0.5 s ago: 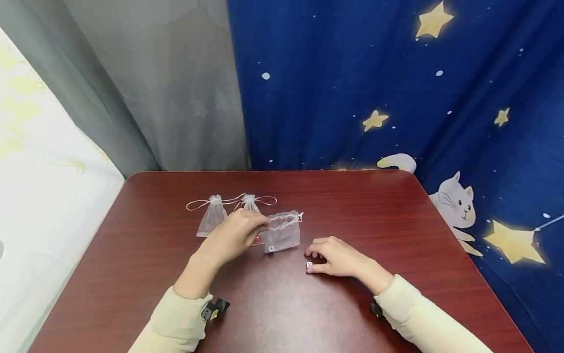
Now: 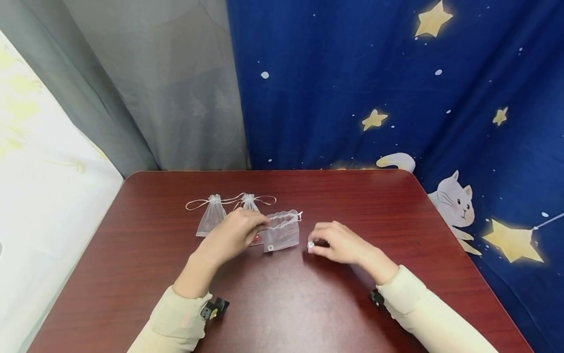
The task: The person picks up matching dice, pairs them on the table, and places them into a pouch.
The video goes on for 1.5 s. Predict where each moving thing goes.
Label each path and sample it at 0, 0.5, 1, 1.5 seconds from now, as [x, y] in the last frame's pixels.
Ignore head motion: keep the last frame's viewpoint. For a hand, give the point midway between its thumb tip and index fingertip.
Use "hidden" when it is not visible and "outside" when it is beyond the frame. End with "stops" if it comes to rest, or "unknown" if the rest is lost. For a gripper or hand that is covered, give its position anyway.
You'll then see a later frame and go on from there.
small white die: [311, 246] [312, 217] [304, 213] [292, 215]
right hand: [304, 251] [304, 221] [297, 217] [287, 218]

